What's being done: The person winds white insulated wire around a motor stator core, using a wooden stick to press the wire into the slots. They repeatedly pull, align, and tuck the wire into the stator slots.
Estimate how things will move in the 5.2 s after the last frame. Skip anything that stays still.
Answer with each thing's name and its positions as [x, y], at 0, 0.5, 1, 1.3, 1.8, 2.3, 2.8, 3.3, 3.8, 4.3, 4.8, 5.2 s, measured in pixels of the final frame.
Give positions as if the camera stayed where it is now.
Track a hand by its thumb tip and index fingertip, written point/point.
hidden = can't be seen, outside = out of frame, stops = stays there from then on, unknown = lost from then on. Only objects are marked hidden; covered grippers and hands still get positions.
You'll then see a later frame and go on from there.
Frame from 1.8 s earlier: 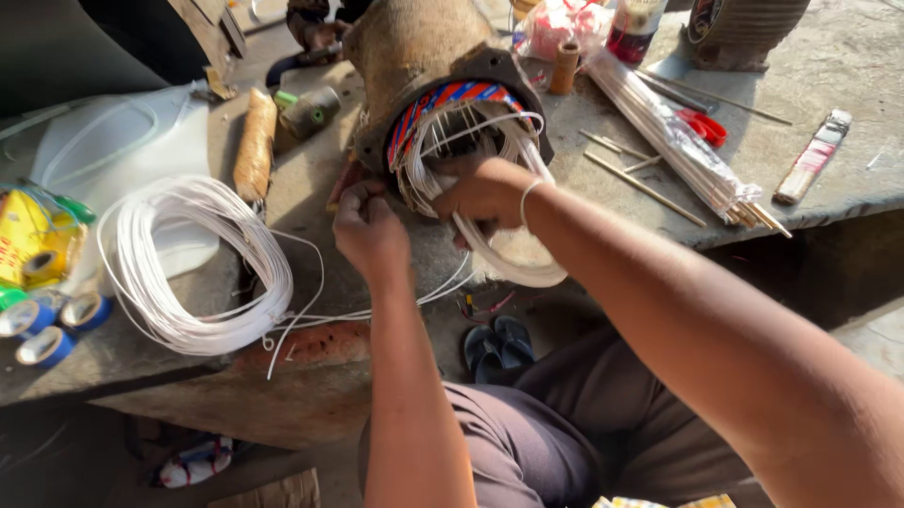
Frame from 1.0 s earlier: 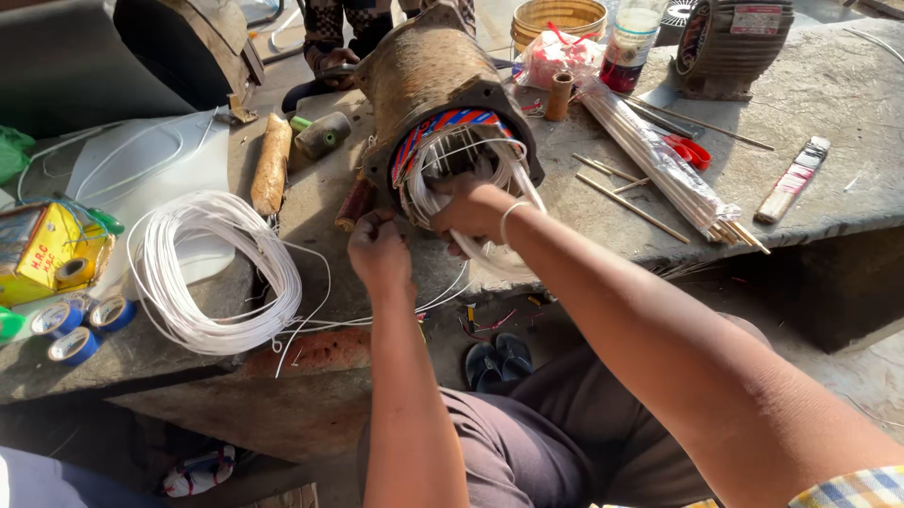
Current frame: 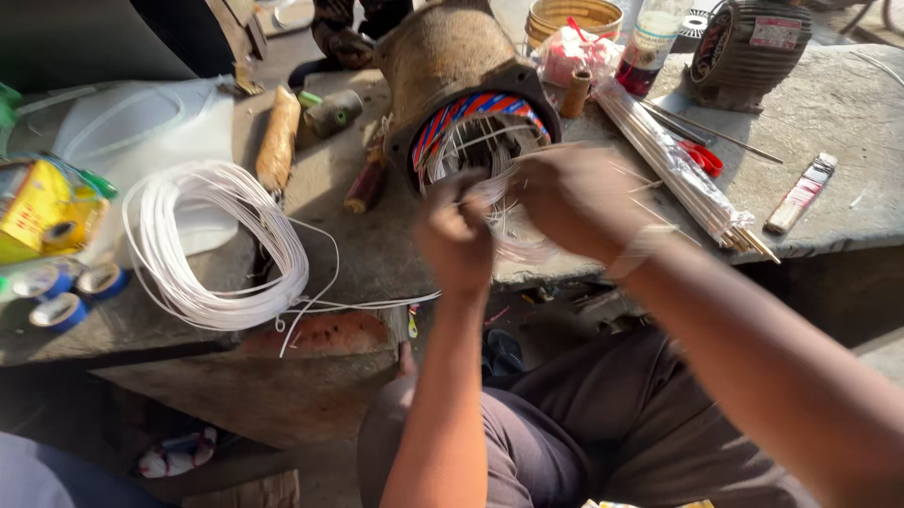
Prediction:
white wire winding loops: [494, 198] [497, 192] [489, 184] [498, 185] [505, 187] [509, 184] [512, 180] [508, 173] [506, 179] [507, 187] [496, 180] [497, 177]
left hand: [467, 199]/[476, 183] [520, 155]/[526, 144] [512, 128]/[508, 144] [523, 129]/[519, 141] [536, 137]/[543, 127] [536, 128]/[542, 117] [553, 133]/[539, 122] [553, 138]/[547, 147] [436, 217]/[443, 189] [445, 229]/[455, 204] [441, 232]/[450, 218] [438, 227]/[448, 211]
right hand: [526, 189]/[516, 189] [524, 164]/[523, 181] [523, 158]/[517, 173] [534, 164]/[528, 164] [574, 53]/[572, 39] [530, 69]/[526, 59] [536, 65]/[531, 60] [551, 44]/[545, 40] [477, 201]/[466, 161] [475, 211]/[471, 189] [476, 209]/[468, 211] [483, 209]/[480, 209]

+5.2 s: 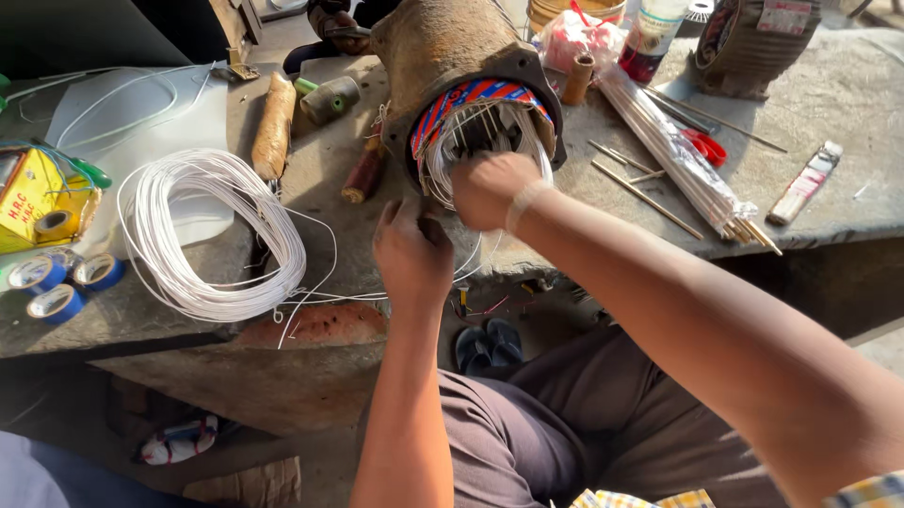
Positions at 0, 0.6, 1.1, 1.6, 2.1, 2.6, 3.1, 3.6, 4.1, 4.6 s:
white wire winding loops: [487, 167] [491, 150] [487, 156] [491, 151] [495, 156] [502, 155] [505, 157] [500, 153] [495, 153] [487, 146]
left hand: [426, 217]/[436, 200] [556, 174]/[526, 125] [523, 198]/[509, 162] [496, 177]/[485, 183] [499, 197]/[476, 187] [504, 126]/[500, 118] [488, 126]/[498, 127] [494, 178]/[495, 151] [478, 194]/[470, 184] [487, 189]/[479, 169]
right hand: [473, 199]/[471, 199] [512, 38]/[524, 47] [541, 154]/[515, 124] [534, 175]/[543, 174] [512, 212]/[528, 172] [525, 204]/[518, 176] [525, 206]/[516, 183] [512, 209]/[513, 159] [522, 181]/[520, 164] [527, 180]/[522, 159]

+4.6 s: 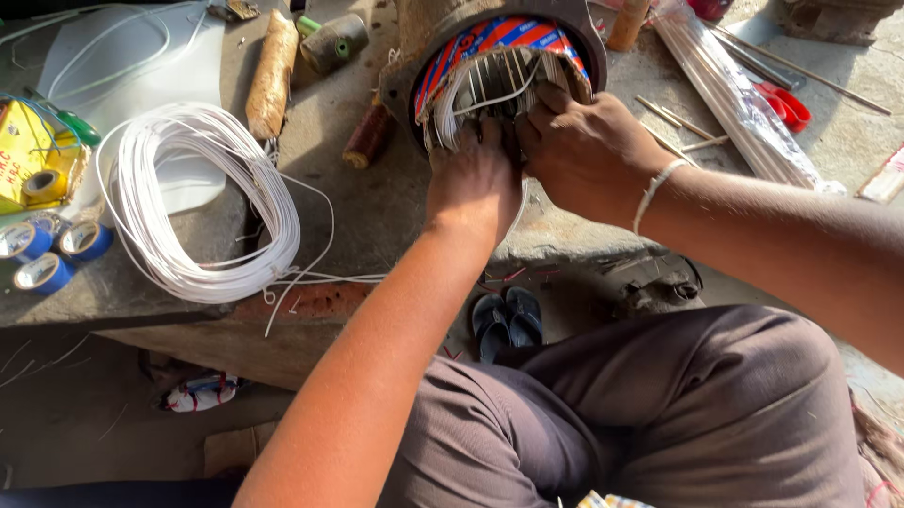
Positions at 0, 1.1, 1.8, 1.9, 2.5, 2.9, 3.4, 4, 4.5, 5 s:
rusty motor stator housing: [492, 40] [492, 40] [492, 40] [492, 40] [492, 40] [492, 40] [492, 40] [514, 13] [504, 30] [504, 30]
white wire winding loops: [497, 113] [504, 113] [490, 119] [496, 119] [499, 113] [503, 122] [525, 127] [518, 127] [524, 136] [524, 136]
left hand: [497, 164]/[490, 139] [512, 163]/[499, 154] [532, 161]/[508, 130] [515, 163]/[502, 139] [512, 159]/[507, 148] [516, 166]/[504, 150] [508, 132]/[512, 88] [498, 48]/outside [569, 191]/[557, 159] [533, 227]/[529, 212]
right hand: [542, 160]/[537, 134] [549, 149]/[544, 129] [539, 145]/[521, 100] [548, 158]/[534, 113] [552, 140]/[550, 114] [555, 153]/[555, 130] [551, 171]/[552, 141] [520, 164]/[526, 128] [761, 214]/[761, 185] [768, 208]/[760, 216]

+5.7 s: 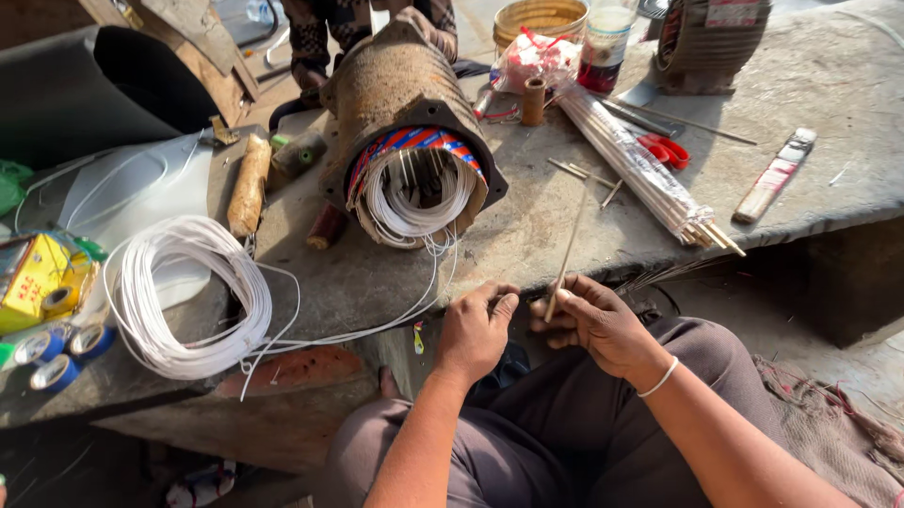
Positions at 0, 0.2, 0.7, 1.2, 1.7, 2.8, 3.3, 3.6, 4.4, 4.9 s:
thin wooden stick: [566, 254] [572, 248] [591, 265] [533, 287] [536, 289] [585, 325] [631, 253] [631, 323] [615, 305] [680, 281]
left hand: [514, 295]/[514, 292] [526, 304]/[529, 297] [543, 320]/[540, 301] [443, 271]/[451, 266] [447, 269]/[455, 266] [454, 275]/[449, 255] [477, 286]/[479, 278] [483, 289]/[485, 281] [493, 296]/[493, 288] [494, 302]/[493, 295]
right hand: [568, 292]/[555, 293] [565, 289]/[557, 288] [563, 291]/[554, 291] [563, 297]/[547, 292] [575, 290]/[546, 298] [571, 308]/[546, 291] [647, 282]/[623, 256] [606, 305]/[580, 296] [631, 320]/[612, 284] [657, 284]/[656, 264]

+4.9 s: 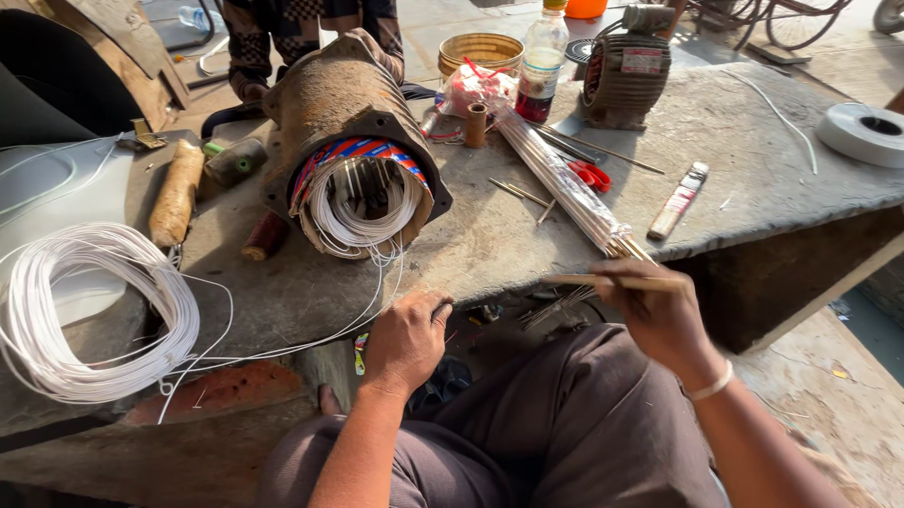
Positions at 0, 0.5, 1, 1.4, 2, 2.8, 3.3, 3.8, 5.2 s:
thin wooden stick: [614, 282] [571, 242] [560, 233] [586, 253] [528, 288] [517, 305] [522, 304] [520, 309] [524, 376]
left hand: [448, 306]/[447, 299] [442, 312]/[439, 303] [444, 315]/[442, 306] [441, 313]/[439, 304] [451, 291]/[451, 286] [325, 290]/[380, 318] [430, 318]/[390, 267] [435, 314]/[429, 289] [479, 332]/[436, 261]
right hand: [595, 285]/[594, 267] [561, 246]/[567, 245] [557, 230]/[563, 233] [571, 243]/[579, 247] [551, 277]/[542, 285] [539, 292]/[528, 299] [537, 296]/[527, 293] [527, 306]/[510, 307] [498, 336]/[478, 334]

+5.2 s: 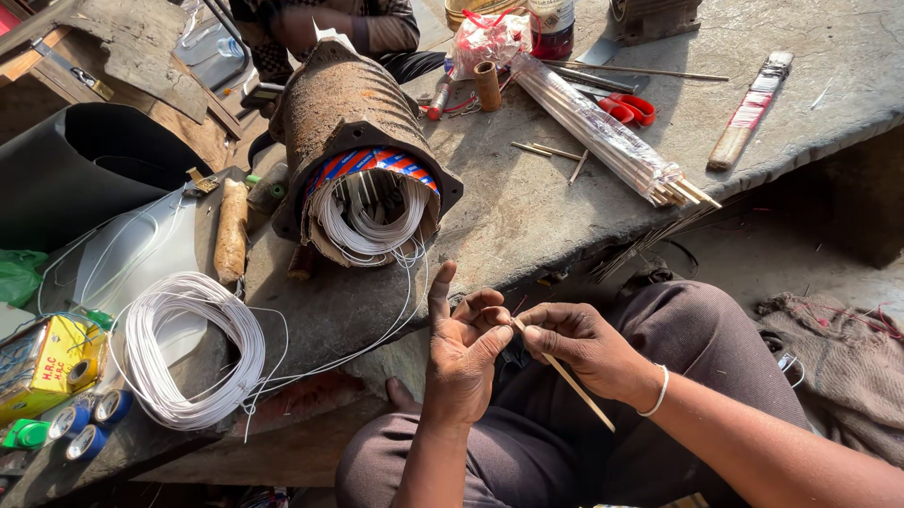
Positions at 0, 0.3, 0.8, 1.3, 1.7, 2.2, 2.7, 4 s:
thin wooden stick: [564, 374] [562, 380] [567, 391] [569, 404] [566, 395] [565, 373] [571, 403] [551, 318]
left hand: [505, 334]/[450, 264] [507, 327]/[446, 264] [510, 326]/[448, 264] [521, 322]/[466, 266] [522, 325]/[471, 264] [519, 326]/[465, 265] [521, 324]/[457, 266] [526, 321]/[491, 267]
right hand: [530, 333]/[511, 331] [530, 333]/[510, 331] [530, 330]/[511, 332] [532, 328]/[526, 329] [533, 334]/[529, 328] [531, 335]/[532, 329] [533, 333]/[529, 334] [537, 333]/[537, 326]

